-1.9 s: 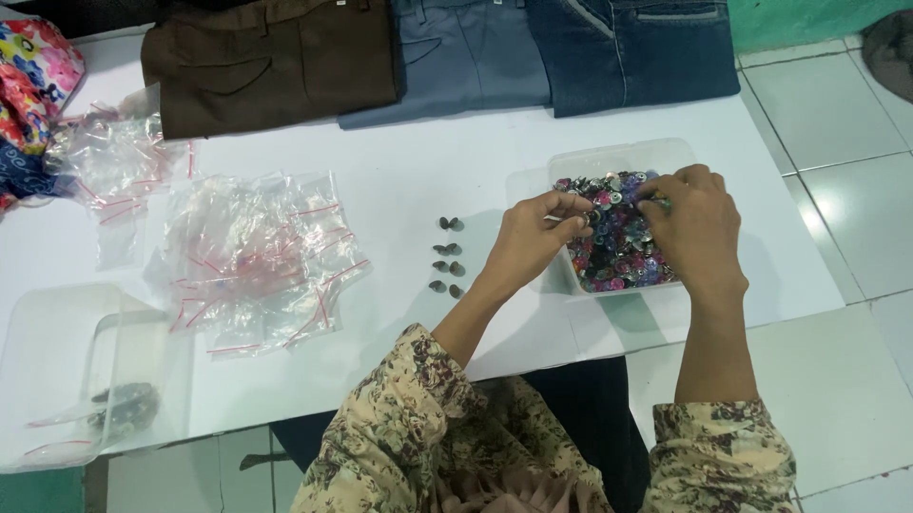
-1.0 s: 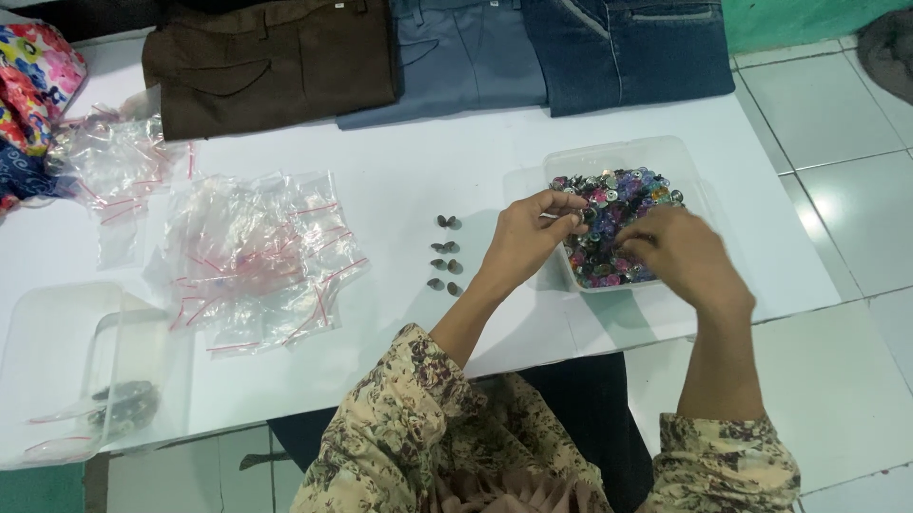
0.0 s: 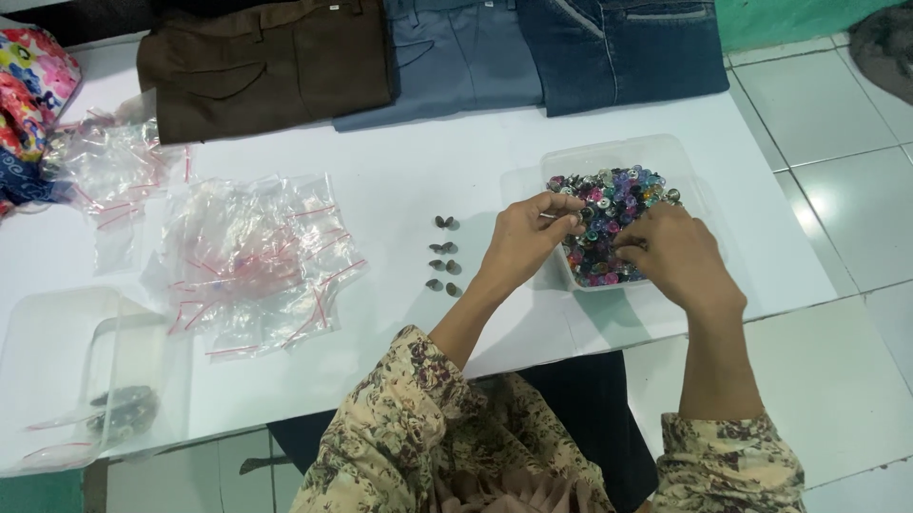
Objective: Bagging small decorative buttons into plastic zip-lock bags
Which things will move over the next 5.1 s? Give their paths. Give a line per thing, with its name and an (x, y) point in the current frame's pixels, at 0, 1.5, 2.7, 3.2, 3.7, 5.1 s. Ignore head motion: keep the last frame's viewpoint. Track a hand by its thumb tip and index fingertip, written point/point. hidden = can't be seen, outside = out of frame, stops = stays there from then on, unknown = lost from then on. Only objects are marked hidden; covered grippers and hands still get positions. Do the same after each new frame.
small clear zip-lock bag: hidden hidden hidden (322, 263) (311, 260) (394, 216)
small dark button: (582, 218) (433, 207) (424, 206) stops
left hand: (575, 221)/(581, 203) (428, 209)/(426, 209) (372, 258)/(377, 245) (286, 344)/(286, 331) (282, 340)/(277, 325) (400, 215)/(386, 216)
right hand: (621, 251)/(618, 241) (451, 206)/(448, 202) (433, 223)/(426, 219) (344, 296)/(338, 277) (343, 274)/(343, 274) (397, 227)/(404, 203)

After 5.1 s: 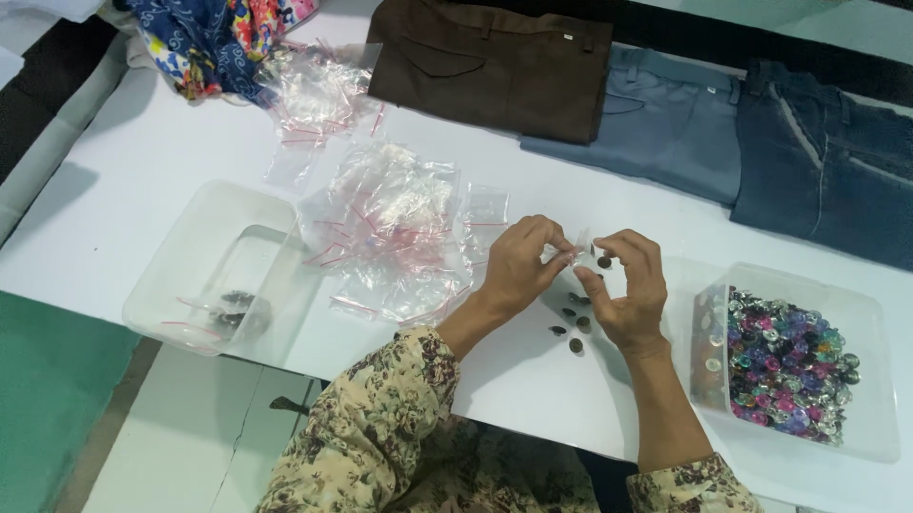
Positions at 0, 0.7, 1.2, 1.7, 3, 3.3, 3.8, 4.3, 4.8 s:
left hand: (573, 252)/(564, 248) (569, 248)/(559, 245) (562, 254)/(560, 250) (589, 287)/(599, 242) (587, 279)/(587, 232) stops
right hand: (576, 265)/(596, 246) (562, 258)/(579, 256) (557, 267)/(565, 260) (578, 271)/(568, 270) (596, 252)/(595, 246) (607, 241)/(607, 230) (593, 251)/(594, 237) (625, 241)/(627, 244) (581, 282)/(580, 276)

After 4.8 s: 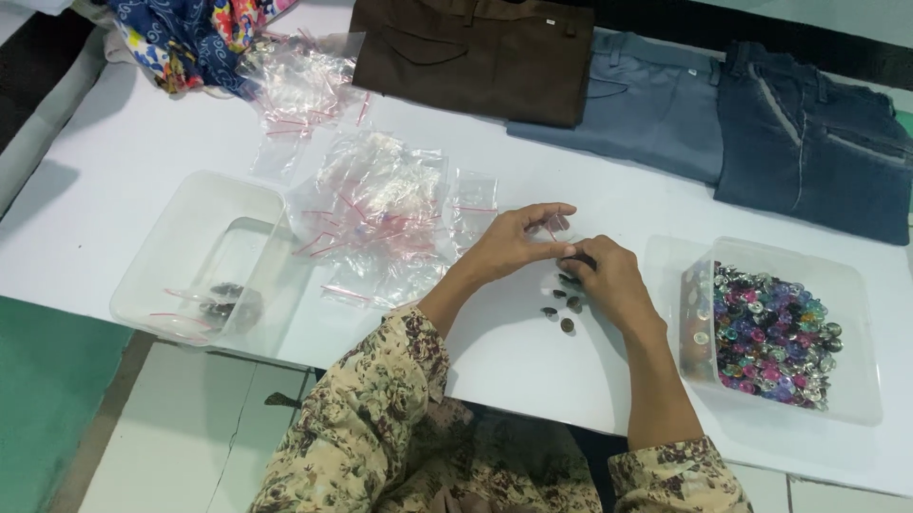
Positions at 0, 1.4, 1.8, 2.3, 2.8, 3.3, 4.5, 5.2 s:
small clear zip-lock bag: (551, 228) (539, 216) (544, 222) (553, 232) (553, 234) (549, 230) (562, 244) (555, 235)
small dark button: (549, 311) (549, 311) (549, 311) (549, 311) (549, 311) (549, 311) (549, 311) (524, 323)
small dark button: (566, 325) (566, 325) (566, 325) (566, 325) (566, 325) (566, 325) (566, 325) (543, 329)
left hand: (573, 255)/(571, 210) (566, 237)/(561, 195) (571, 246)/(567, 201) (573, 257)/(572, 214) (575, 257)/(573, 213) (571, 249)/(569, 209) (583, 268)/(583, 224) (576, 257)/(580, 217)
right hand: (568, 262)/(566, 257) (561, 290)/(560, 268) (569, 258)/(566, 252) (577, 236)/(570, 227) (581, 232)/(578, 223) (550, 316)/(546, 306) (597, 237)/(595, 226) (522, 325)/(518, 321)

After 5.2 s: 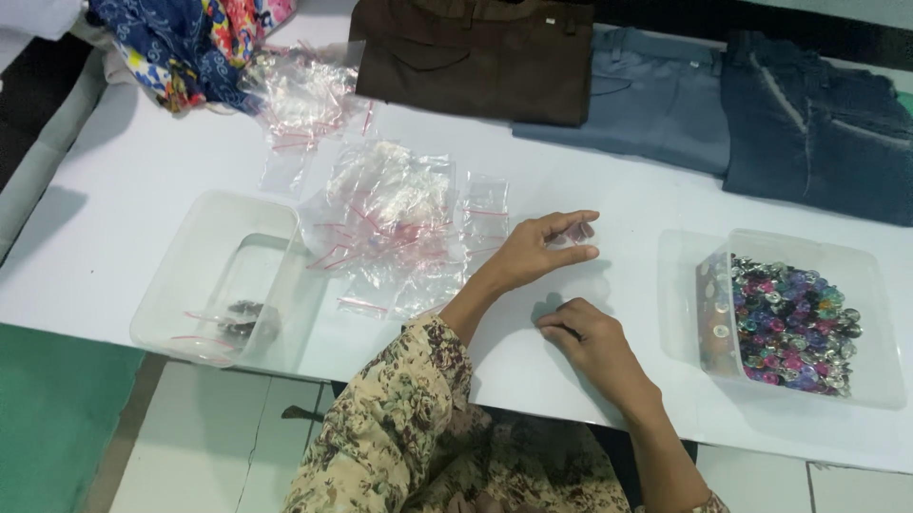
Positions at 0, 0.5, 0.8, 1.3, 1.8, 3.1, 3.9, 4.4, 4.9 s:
small clear zip-lock bag: (571, 235) (583, 266) (577, 267) (568, 268) (563, 248) (615, 238) (607, 236) (595, 241) (605, 239)
left hand: (594, 257)/(595, 216) (602, 288)/(618, 247) (606, 290)/(621, 248) (602, 257)/(618, 238) (554, 201)/(594, 210) (599, 263)/(595, 258) (608, 259)/(607, 241) (600, 244)/(594, 244) (590, 237)/(595, 241)
right hand: (542, 326)/(537, 322) (634, 275)/(634, 263) (605, 269)/(599, 254) (628, 243)/(622, 229) (584, 254)/(593, 231) (617, 240)/(616, 244) (612, 242)/(615, 252) (602, 248)/(606, 257) (603, 248)/(607, 252)

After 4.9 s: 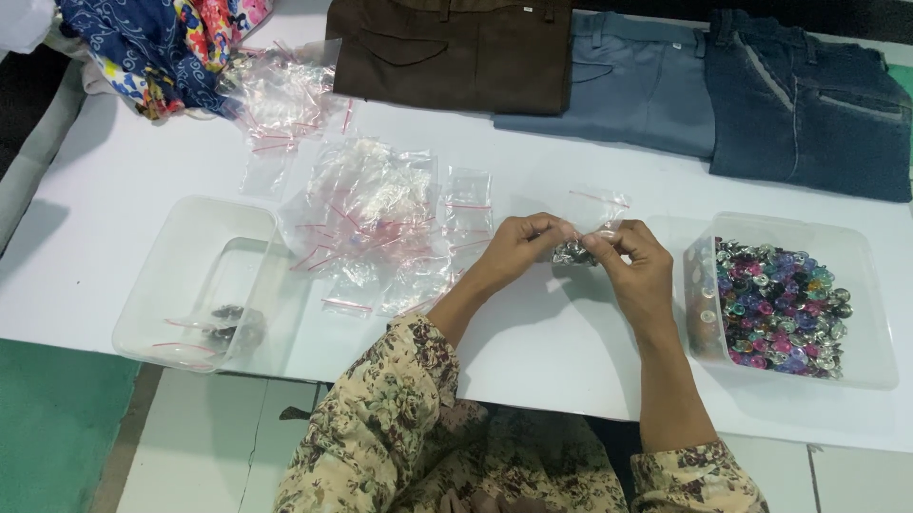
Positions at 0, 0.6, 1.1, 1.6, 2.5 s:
left hand: (571, 228)/(577, 231) (574, 228)/(580, 226) (586, 250)/(577, 237) (579, 237)/(574, 232) (583, 248)/(580, 241)

